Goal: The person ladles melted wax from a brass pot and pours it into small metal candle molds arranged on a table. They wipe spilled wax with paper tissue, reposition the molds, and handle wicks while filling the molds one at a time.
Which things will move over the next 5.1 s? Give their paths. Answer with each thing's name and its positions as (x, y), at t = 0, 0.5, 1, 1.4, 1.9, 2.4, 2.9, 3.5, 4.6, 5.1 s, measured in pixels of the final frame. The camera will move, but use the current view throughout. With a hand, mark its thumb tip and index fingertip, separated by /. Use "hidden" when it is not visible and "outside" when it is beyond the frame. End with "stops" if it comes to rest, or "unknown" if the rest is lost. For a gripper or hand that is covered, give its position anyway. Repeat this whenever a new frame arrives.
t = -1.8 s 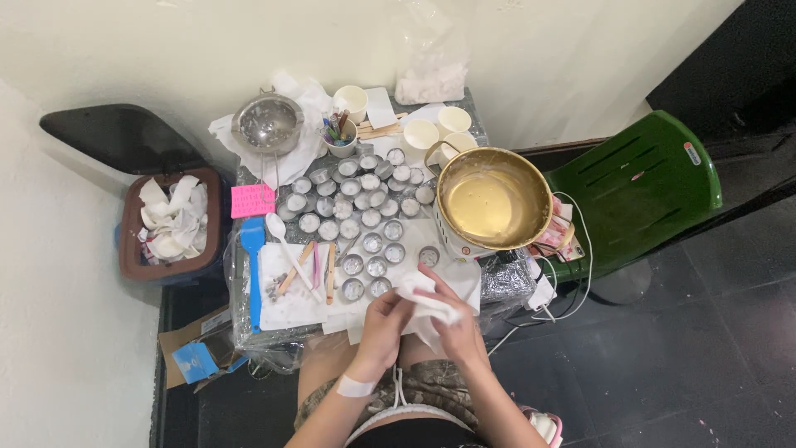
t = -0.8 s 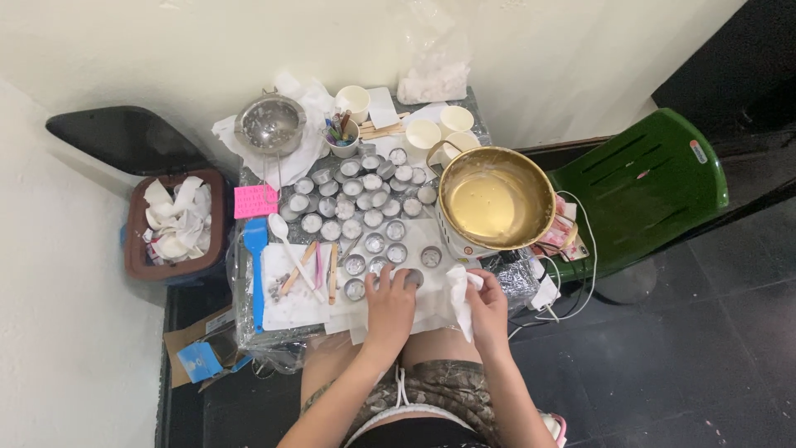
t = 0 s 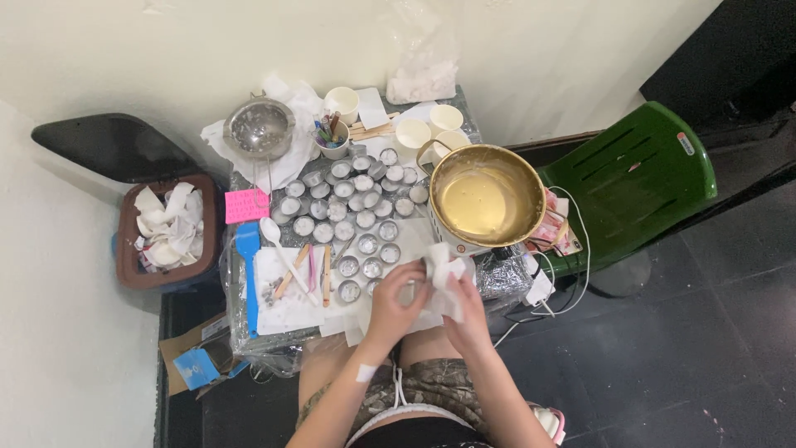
white paper tissue: (443, 279) (436, 292) (433, 294) (453, 298) (461, 308) (389, 264) (360, 108) (371, 110) stops
small metal candle mold: (408, 292) (412, 292) (416, 292) (419, 292) (415, 255) hidden hidden (417, 245) stops
left hand: (427, 286)/(425, 277) (425, 307)/(428, 288) (427, 306)/(428, 284) (440, 292)/(439, 282) (432, 283)/(426, 266) (353, 289)/(350, 283) (270, 288)/(266, 283) (284, 268)/(276, 271) (431, 159)/(413, 131) (432, 154)/(428, 154)
right hand: (457, 280)/(450, 264) (439, 284)/(445, 273) (445, 295)/(438, 275) (461, 295)/(458, 277) (460, 305)/(463, 289) (396, 266)/(385, 244) (349, 125)/(356, 95) (302, 248)/(303, 249) (500, 279)/(501, 275) (543, 249)/(547, 244)

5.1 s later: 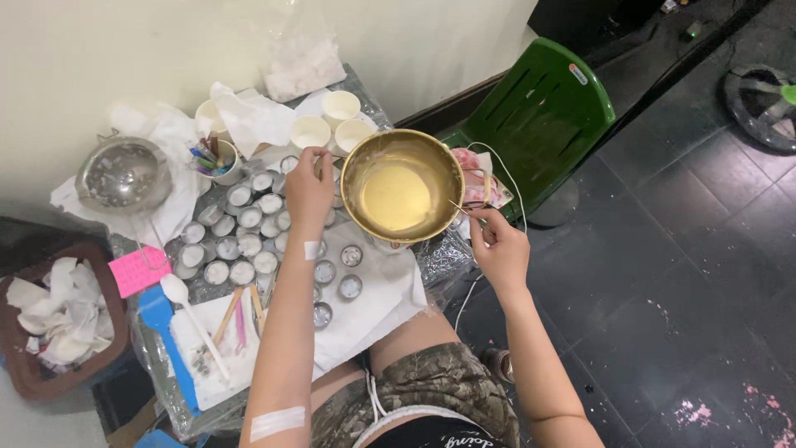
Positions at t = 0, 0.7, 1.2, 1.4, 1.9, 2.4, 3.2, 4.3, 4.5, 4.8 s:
thin metal scraping tool: (461, 209) (455, 218) (438, 229) (432, 229) (424, 240) (455, 219) (448, 208) (442, 222) (420, 224) (434, 219)
left hand: (328, 154)/(324, 154) (313, 174)/(314, 171) (308, 186)/(310, 179) (308, 190)/(306, 182) (313, 195)/(317, 185) (329, 199)/(322, 192) (315, 198)/(317, 199) (308, 201)/(310, 200) (316, 197)/(318, 197) (319, 200)/(320, 200)
right hand: (473, 221)/(475, 215) (462, 229)/(461, 221) (448, 241)/(446, 234) (443, 245)/(443, 238) (432, 250)/(431, 247) (461, 227)/(461, 223) (464, 218)/(465, 217) (456, 233)/(454, 230) (436, 236)/(434, 233) (446, 231)/(448, 232)

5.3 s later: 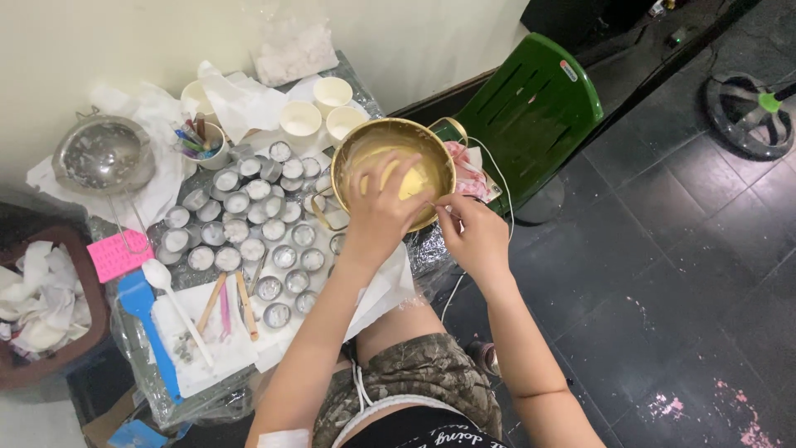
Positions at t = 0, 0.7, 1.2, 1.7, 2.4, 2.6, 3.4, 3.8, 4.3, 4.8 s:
thin metal scraping tool: (434, 207) (430, 204) (437, 200) (470, 176) (457, 202) (448, 222) (461, 202) (367, 137) (347, 150) (348, 155)
left hand: (422, 207)/(427, 188) (412, 205)/(411, 199) (429, 203)/(427, 189) (369, 191)/(365, 163) (337, 192)/(323, 180) (337, 193)/(320, 183) (321, 203)/(316, 194) (347, 204)/(335, 198) stops
right hand: (439, 208)/(439, 205) (444, 211)/(444, 207) (448, 206)/(448, 200) (479, 185)/(480, 178) (472, 204)/(463, 201) (459, 230)/(451, 225) (471, 207)/(475, 203) (381, 140)/(379, 137) (358, 155)/(364, 152) (360, 160)/(367, 158)

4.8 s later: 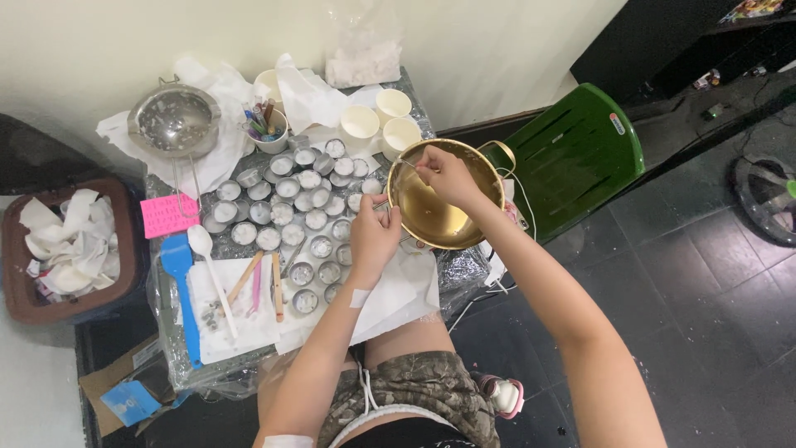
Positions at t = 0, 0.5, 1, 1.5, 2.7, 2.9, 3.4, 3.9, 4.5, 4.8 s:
thin metal scraping tool: (408, 163) (423, 161) (406, 166) (415, 170) (435, 165) (432, 159) (425, 159) (434, 152) (419, 179) (445, 192)
left hand: (397, 210)/(385, 202) (397, 209)/(386, 202) (398, 209)/(386, 201) (399, 210)/(387, 201) (408, 193)/(408, 188) (409, 191)/(401, 178) (405, 190)/(404, 162) (402, 192)/(396, 167) (408, 195)/(387, 164) (448, 203)/(440, 178)
right hand: (419, 170)/(425, 170) (432, 170)/(436, 172) (415, 172)/(420, 173) (421, 181)/(425, 181) (448, 169)/(449, 170) (445, 163)/(446, 163) (435, 164)/(435, 163) (445, 157)/(448, 157) (430, 184)/(432, 189) (456, 199)/(458, 201)

